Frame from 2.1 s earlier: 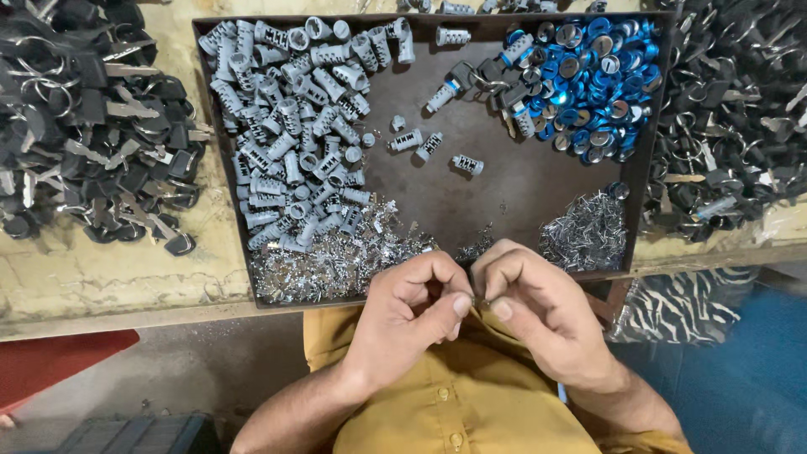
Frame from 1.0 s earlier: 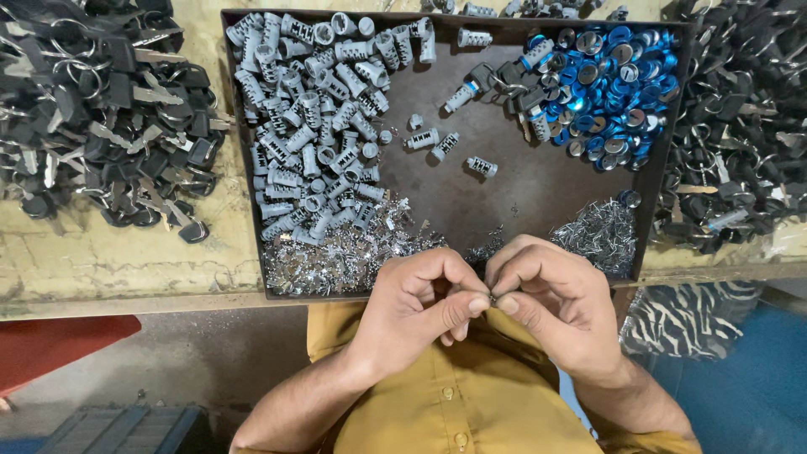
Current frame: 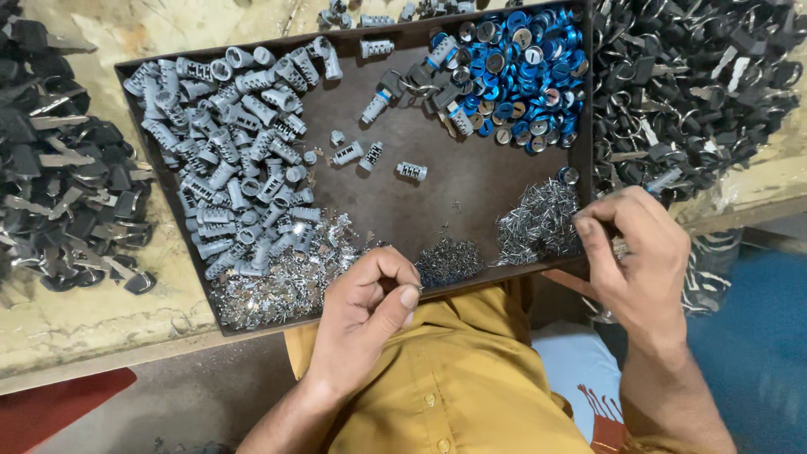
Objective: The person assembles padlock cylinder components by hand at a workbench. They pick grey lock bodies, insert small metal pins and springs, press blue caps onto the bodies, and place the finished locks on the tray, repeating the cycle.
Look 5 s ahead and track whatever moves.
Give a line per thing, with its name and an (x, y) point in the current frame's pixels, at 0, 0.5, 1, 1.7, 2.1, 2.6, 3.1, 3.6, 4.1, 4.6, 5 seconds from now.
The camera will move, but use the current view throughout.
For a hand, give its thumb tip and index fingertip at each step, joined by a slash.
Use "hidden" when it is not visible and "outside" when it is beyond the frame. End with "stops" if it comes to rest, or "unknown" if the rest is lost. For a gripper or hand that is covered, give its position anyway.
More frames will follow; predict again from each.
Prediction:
grey slotted lock cylinder: (411, 170) (411, 170) (411, 170) (402, 161) (436, 275) (437, 286) (424, 299) hidden hidden hidden hidden
blue lock cap: hidden hidden hidden hidden hidden hidden hidden hidden (489, 141) (440, 287) (415, 296)
left hand: (412, 293)/(410, 294) (432, 289)/(438, 295) (438, 297)/(434, 298) (396, 278)/(394, 284) (414, 285)/(410, 290) (413, 294)/(410, 297) (425, 301)/(403, 303) (422, 319)/(422, 301) (385, 294)/(385, 285) (426, 304)/(415, 297) (418, 307)/(390, 276)
right hand: (588, 217)/(591, 219) (449, 296)/(465, 290) (448, 303)/(464, 292) (419, 174)/(401, 142) (452, 279)/(460, 261) (446, 283)/(450, 265) (443, 296)/(444, 287) (423, 287)/(449, 283) (491, 163)/(491, 147) (457, 299)/(454, 273) (443, 337)/(428, 292)

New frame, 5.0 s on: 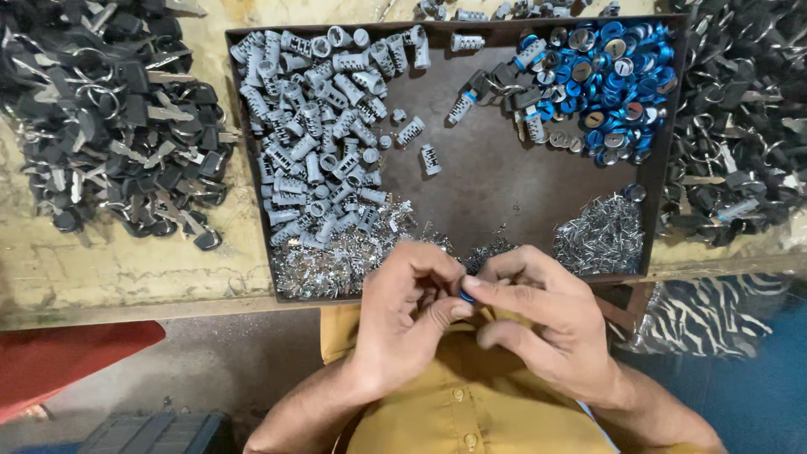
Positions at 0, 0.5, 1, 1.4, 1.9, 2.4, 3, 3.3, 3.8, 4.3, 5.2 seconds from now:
grey slotted lock cylinder: hidden hidden hidden (453, 268) (440, 267) hidden hidden hidden (427, 293) hidden hidden
blue lock cap: (467, 294) (468, 275) (471, 271) (461, 267) (451, 267) hidden hidden hidden (438, 293) (447, 300) (463, 312)
bunch of black keys with capped cylinders: (504, 86) (504, 86) (516, 87) (520, 207) (523, 249) (492, 266) (467, 257) (465, 258) (459, 281) (498, 277) (479, 318)
left hand: (470, 305)/(448, 270) (472, 278)/(465, 265) (476, 275)/(466, 260) (454, 267)/(456, 254) (451, 270)/(446, 253) (435, 283)/(449, 263) (435, 287)/(438, 272) (424, 287)/(436, 271) (426, 290)/(429, 270) (437, 280)/(451, 280) (460, 319)/(461, 297)
right hand: (486, 339)/(478, 292) (624, 186)/(648, 146) (514, 116)/(537, 84) (542, 228)/(534, 188) (515, 267)/(514, 234) (474, 283)/(482, 261) (482, 261)/(448, 212) (475, 274)/(475, 217) (470, 293)/(445, 244) (453, 309)/(451, 271) (461, 337)/(456, 247)

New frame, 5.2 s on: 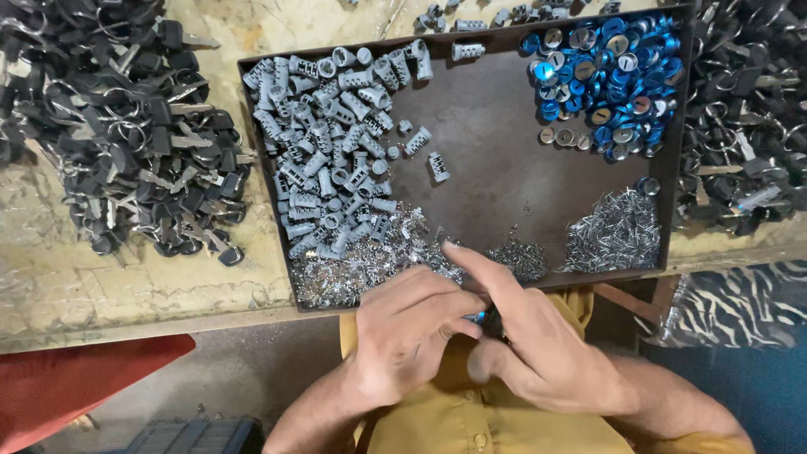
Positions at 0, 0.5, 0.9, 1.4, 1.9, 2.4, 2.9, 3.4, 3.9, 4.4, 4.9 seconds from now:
bunch of black keys with capped cylinders: (492, 322) (490, 249) hidden hidden hidden hidden hidden hidden hidden hidden hidden
left hand: (474, 322)/(474, 300) (453, 334)/(424, 276) (421, 284)/(411, 259) (414, 284)/(403, 269) (426, 286)/(411, 273) (442, 294)/(436, 293) (424, 296)/(427, 292) (404, 282)/(403, 276) (465, 337)/(460, 326) (450, 304)/(438, 305) (465, 300)/(455, 301)
right hand: (477, 340)/(467, 250) (490, 284)/(464, 244) (496, 236)/(493, 135) (461, 256)/(435, 243) (457, 274)/(440, 259) (463, 286)/(455, 278) (447, 291)/(444, 280) (458, 274)/(455, 265) (477, 334)/(486, 320) (548, 221)/(541, 204) (551, 199)/(561, 192)

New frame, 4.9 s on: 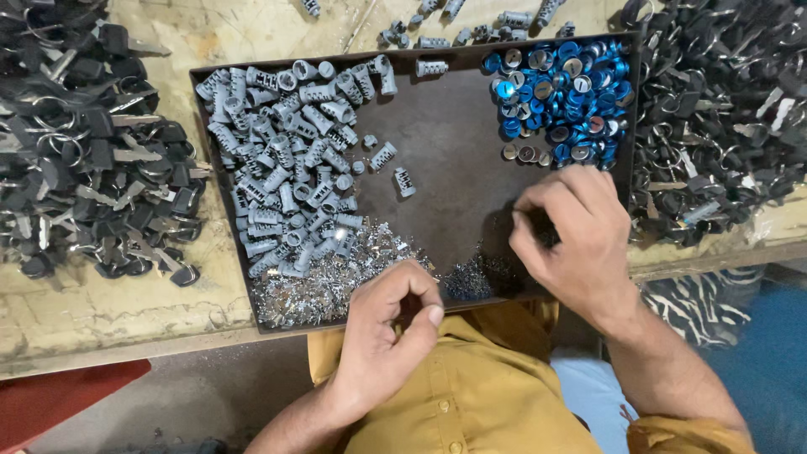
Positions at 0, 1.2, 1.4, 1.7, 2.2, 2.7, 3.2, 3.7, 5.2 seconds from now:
left hand: (433, 313)/(423, 314) (465, 312)/(453, 313) (458, 306)/(450, 306) (460, 305)/(456, 306) (459, 302)/(457, 304) (466, 318)/(460, 314) (462, 314)/(456, 309) (443, 307)/(439, 307) (466, 311)/(458, 307)
right hand: (515, 212)/(523, 205) (473, 297)/(482, 294) (475, 298)/(477, 288) (477, 298)/(477, 286) (480, 303)/(479, 292) (485, 313)/(484, 302) (492, 297)/(490, 273) (592, 260)/(595, 246) (482, 305)/(494, 297)

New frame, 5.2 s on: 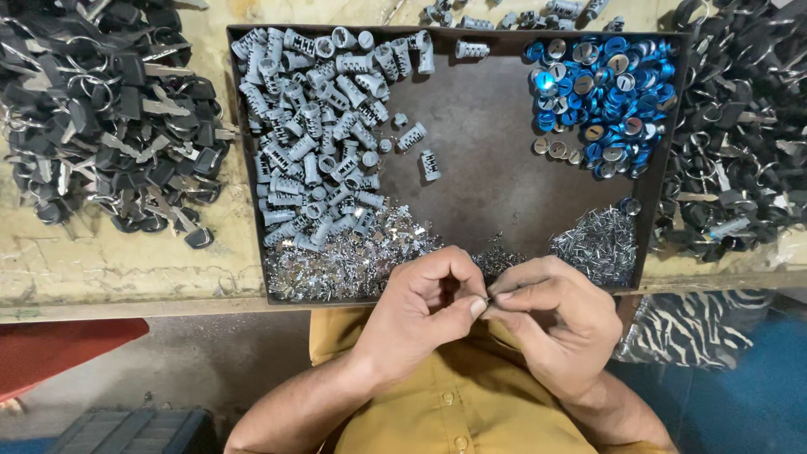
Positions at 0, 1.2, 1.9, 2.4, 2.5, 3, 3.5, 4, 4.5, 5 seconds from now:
grey slotted lock cylinder: (429, 165) (484, 286) (471, 304) (472, 296) (475, 295) hidden hidden hidden hidden (448, 277)
blue lock cap: hidden hidden hidden hidden hidden (545, 180) (483, 294) (474, 287) (473, 283) (456, 279)
black-headed keys on a ring: hidden hidden hidden hidden hidden hidden hidden hidden outside (552, 298)
left hand: (479, 306)/(472, 301) (462, 295)/(452, 293) (462, 312)/(437, 305) (465, 319)/(473, 294) (455, 332)/(471, 307) (440, 301)/(440, 292) (476, 304)/(468, 298) (476, 294)/(475, 278) (473, 289)/(468, 273) (458, 287)/(458, 267)
right hand: (496, 303)/(509, 295) (498, 283)/(486, 266) (484, 302)/(483, 285) (472, 305)/(492, 287) (466, 298)/(494, 286) (541, 183)/(545, 170) (491, 301)/(487, 278) (513, 298)/(523, 264) outside (539, 296)/(552, 282)

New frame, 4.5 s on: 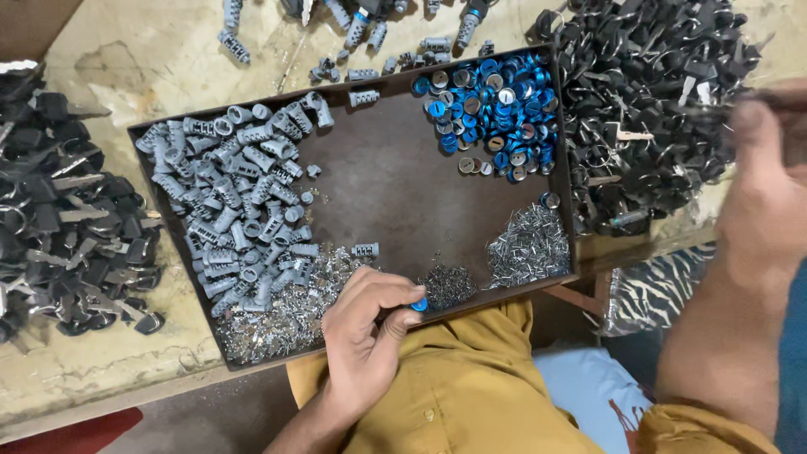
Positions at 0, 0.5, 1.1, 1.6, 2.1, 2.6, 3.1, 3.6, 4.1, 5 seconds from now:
grey slotted lock cylinder: hidden (393, 304) (381, 308) (370, 311) (405, 326) (384, 318) (384, 246) (384, 169) stops
grey slotted lock cylinder: (364, 250) (364, 250) (364, 250) (364, 250) (364, 250) (364, 250) (364, 250) (370, 245) (348, 147) hidden
blue lock cap: (419, 304) (401, 304) (393, 308) (386, 312) (415, 328) (395, 321) (391, 242) (386, 157) stops
black-headed keys on a ring: (725, 116) (478, 307) (436, 308) (420, 297) (462, 298) (446, 326) (424, 230) (401, 134) stops
left hand: (422, 309)/(415, 295) (408, 310)/(403, 292) (411, 326)/(410, 309) (390, 308)/(389, 295) (402, 323)/(425, 322) (389, 317)/(402, 313) (414, 331)/(407, 302) (340, 310)/(330, 304) (340, 310)/(332, 305) (408, 326)/(406, 325)
right hand: (692, 126)/(723, 97) (470, 305)/(477, 290) (434, 323)/(440, 303) (439, 305)/(419, 272) (406, 364)/(432, 312) (413, 351)/(417, 296) (410, 343)/(382, 272) (389, 251)/(365, 232) (410, 227)/(395, 213) (459, 268)/(460, 244)

